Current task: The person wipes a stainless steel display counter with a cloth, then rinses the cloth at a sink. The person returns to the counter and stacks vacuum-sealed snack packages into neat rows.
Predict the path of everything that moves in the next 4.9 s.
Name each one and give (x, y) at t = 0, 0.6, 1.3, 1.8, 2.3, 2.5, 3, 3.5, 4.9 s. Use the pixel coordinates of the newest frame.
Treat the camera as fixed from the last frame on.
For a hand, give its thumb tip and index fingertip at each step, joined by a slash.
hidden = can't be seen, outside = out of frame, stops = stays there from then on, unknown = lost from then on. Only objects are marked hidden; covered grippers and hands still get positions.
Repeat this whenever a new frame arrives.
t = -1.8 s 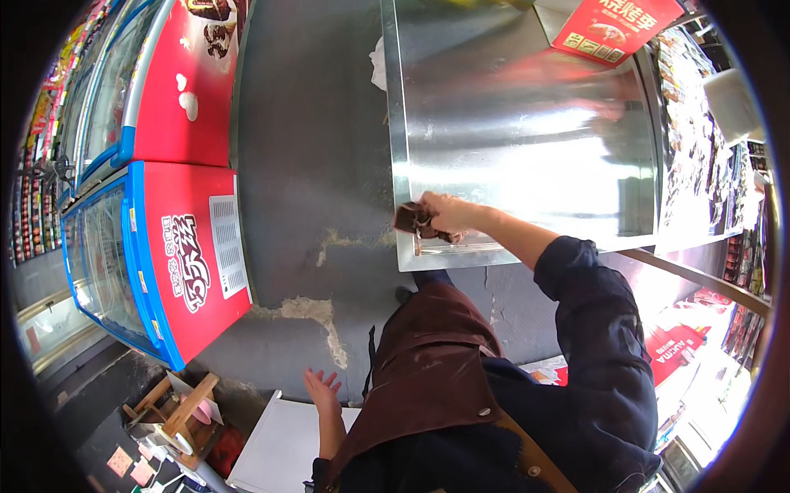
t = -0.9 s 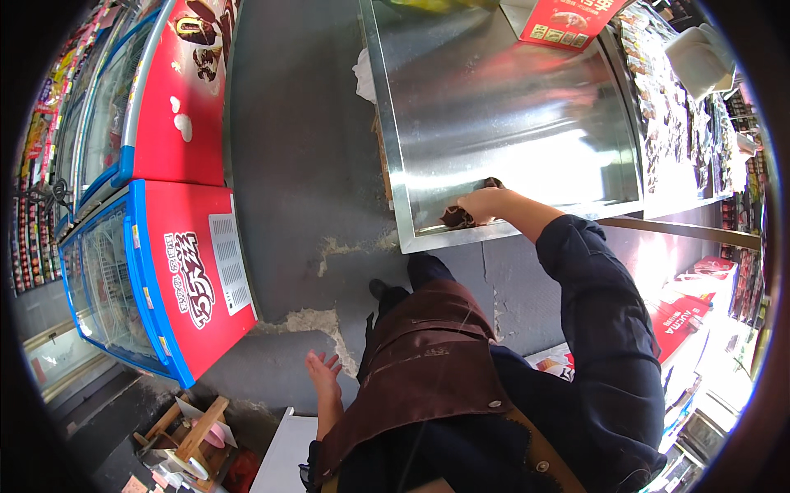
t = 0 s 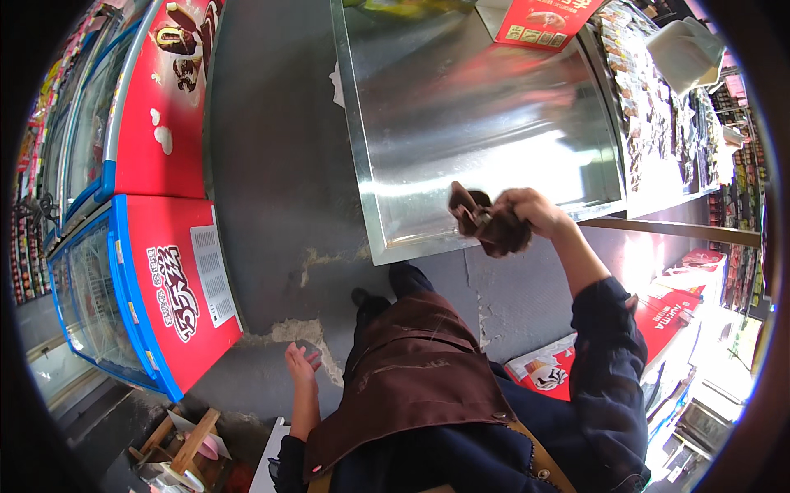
brown cloth: (491, 223) (420, 217) (406, 239) (522, 292) (444, 215) (441, 212) (390, 227) (509, 258) (333, 53)
left hand: (291, 346)/(294, 343) (302, 373)/(305, 372) (286, 369)/(291, 364) (278, 338)/(280, 334) (278, 361)/(281, 357) (282, 378)/(284, 375) (288, 376)/(292, 374) (268, 337)/(270, 335) (325, 388)/(321, 388)
right hand: (519, 219)/(496, 212) (433, 230)/(429, 227) (428, 234)/(410, 231) (530, 285)/(522, 283) (468, 240)/(466, 212) (444, 256)/(445, 231) (398, 259)/(396, 243) (537, 269)/(529, 251) (341, 71)/(334, 64)

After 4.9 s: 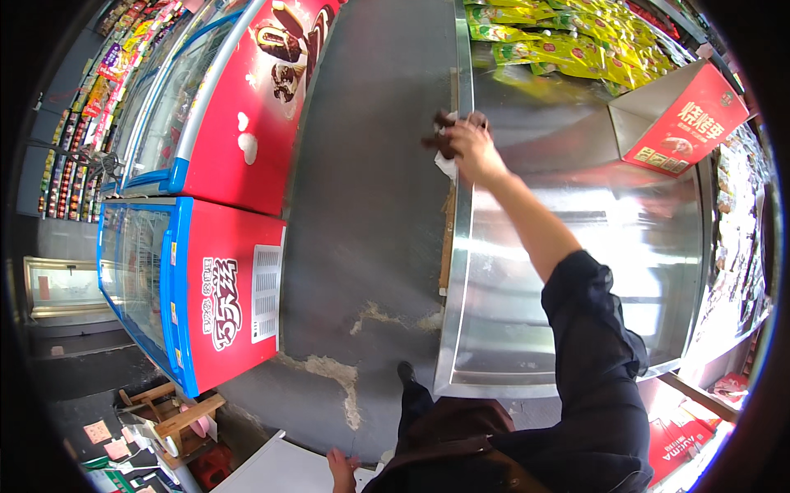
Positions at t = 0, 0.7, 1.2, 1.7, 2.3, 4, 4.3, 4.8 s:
brown cloth: (452, 133) (423, 319) (448, 166) (496, 96) (469, 344) (529, 298) (481, 351) (407, 366)
left hand: (341, 450)/(337, 447) (299, 407)/(304, 409) (238, 327)/(242, 329) (252, 236)/(256, 243) (319, 148)/(321, 155) (324, 130)/(324, 136) (355, 138)/(357, 142) (394, 192)/(398, 192)
right hand: (457, 159)/(451, 147) (452, 307)/(433, 282) (465, 158)/(460, 125) (518, 105)/(515, 87) (462, 363)/(462, 357) (519, 304)/(520, 303) (454, 364)/(454, 373) (419, 374)/(426, 372)

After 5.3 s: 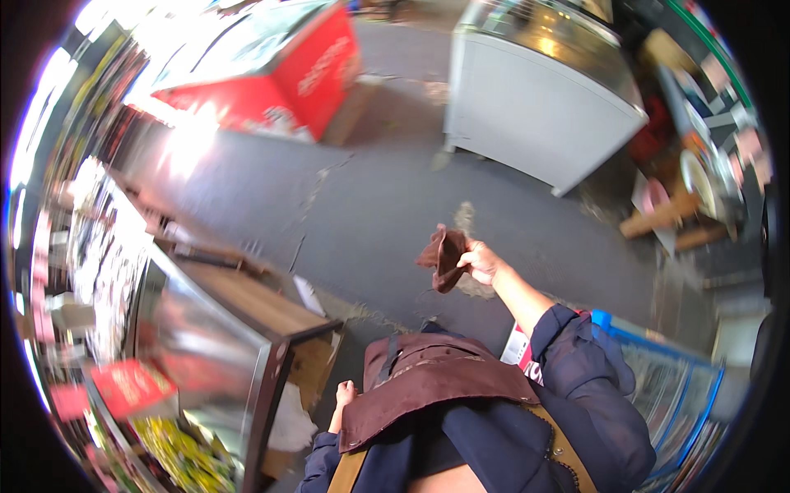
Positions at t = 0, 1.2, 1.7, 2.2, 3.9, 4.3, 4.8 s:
brown cloth: (444, 258) (683, 192) (680, 122) (672, 95) (635, 4) outside outside
left hand: (349, 378)/(348, 379) (644, 181)/(641, 186) (634, 119)/(631, 123) (601, 89)/(599, 88) (610, 4)/(609, 5) outside outside
right hand: (460, 264)/(448, 248) (693, 198)/(686, 190) (690, 127)/(682, 121) (679, 96)/(673, 93) (636, 3)/(636, 3) outside outside/(623, 1)

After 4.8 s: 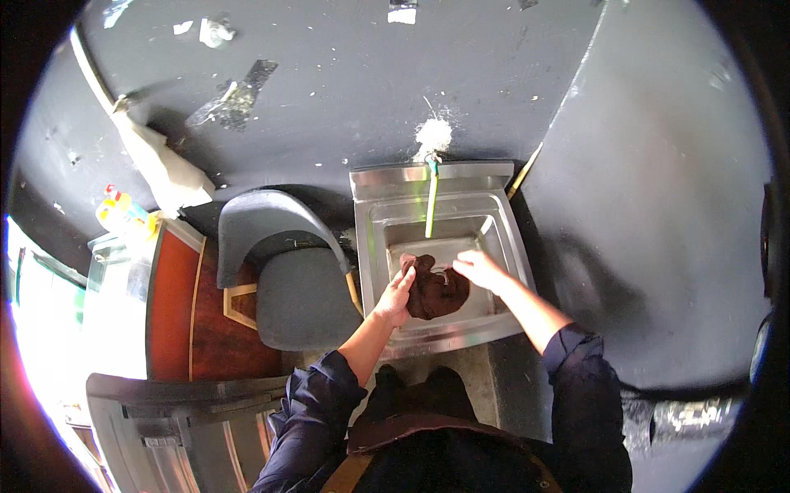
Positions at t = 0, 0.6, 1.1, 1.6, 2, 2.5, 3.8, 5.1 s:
brown cloth: (436, 290) (424, 267) (436, 271) (441, 280) (433, 288) (441, 273) (431, 279) (436, 278)
left hand: (412, 270)/(420, 262) (416, 258)/(420, 257) (428, 253)/(429, 261) (431, 275)/(431, 281) (425, 267)/(436, 272) (435, 254)/(440, 256) (426, 263)/(430, 267) (425, 272)/(433, 278)
right hand: (453, 263)/(458, 263) (441, 171)/(443, 175) (448, 242)/(446, 253) (425, 251)/(429, 258) (424, 261)/(429, 267) (442, 253)/(432, 264) (431, 268)/(428, 272) (430, 258)/(439, 263)

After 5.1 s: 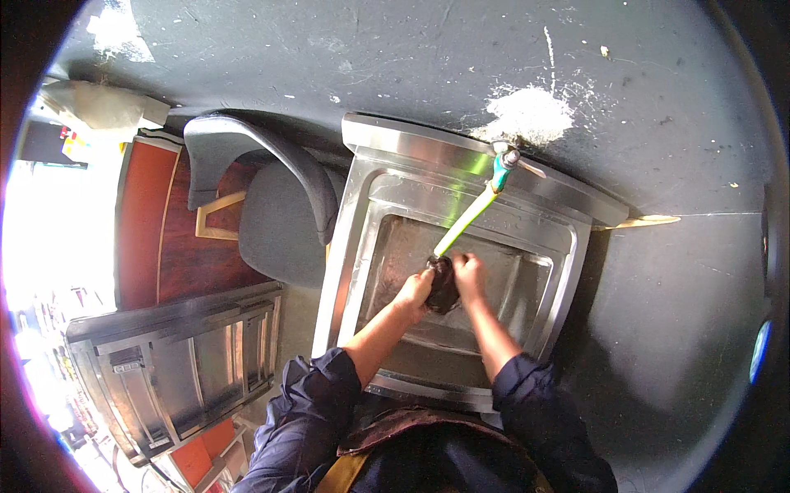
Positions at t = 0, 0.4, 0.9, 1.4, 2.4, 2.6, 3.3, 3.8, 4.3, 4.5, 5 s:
brown cloth: (442, 285) (430, 274) (442, 268) (443, 276) (469, 316) (485, 325) (472, 313) (491, 369) (470, 310) (480, 315) (466, 422)
left hand: (432, 269)/(440, 279) (418, 259)/(419, 267) (428, 278)/(434, 278) (434, 262)/(444, 269) (471, 338)/(491, 333) (470, 346)/(507, 336) (479, 332)/(466, 329) (496, 374)/(493, 380) (482, 328)/(459, 310) (489, 335)/(482, 334) (464, 389)/(504, 428)
right hand: (447, 256)/(456, 266) (444, 300)/(447, 275) (440, 263)/(440, 251) (453, 261)/(446, 263) (516, 260)/(492, 249) (534, 305)/(501, 275) (486, 279)/(470, 289) (534, 347)/(519, 346) (463, 276)/(467, 292) (497, 291)/(476, 278) (569, 396)/(550, 393)

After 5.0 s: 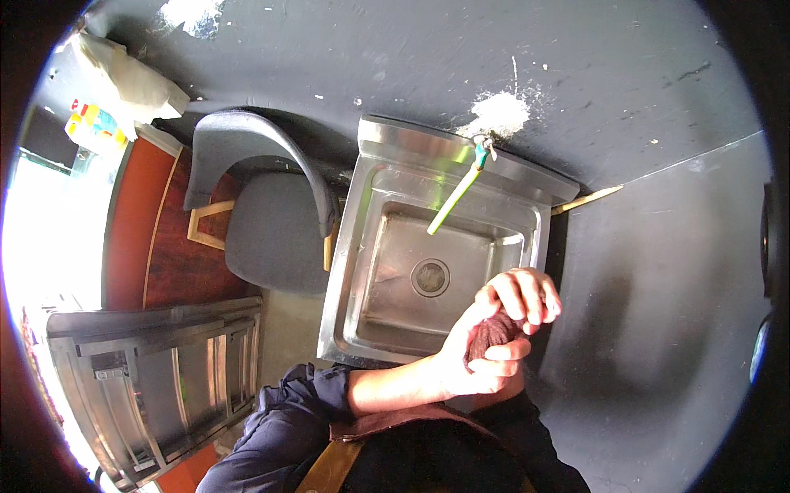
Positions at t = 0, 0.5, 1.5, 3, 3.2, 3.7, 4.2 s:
brown cloth: (491, 335) (483, 311) (469, 279) (467, 314) (433, 360) (338, 462) outside
left hand: (486, 296)/(526, 323) (495, 336)/(482, 339) (484, 305)/(457, 278) (509, 319)/(508, 309) (510, 316)/(508, 309) (502, 348)/(500, 337) outside
right hand: (565, 303)/(550, 294) (474, 255)/(480, 276) (474, 250)/(473, 257) (420, 307)/(445, 317) (419, 308)/(442, 320) (408, 335)/(424, 343) (293, 417)/(281, 400)

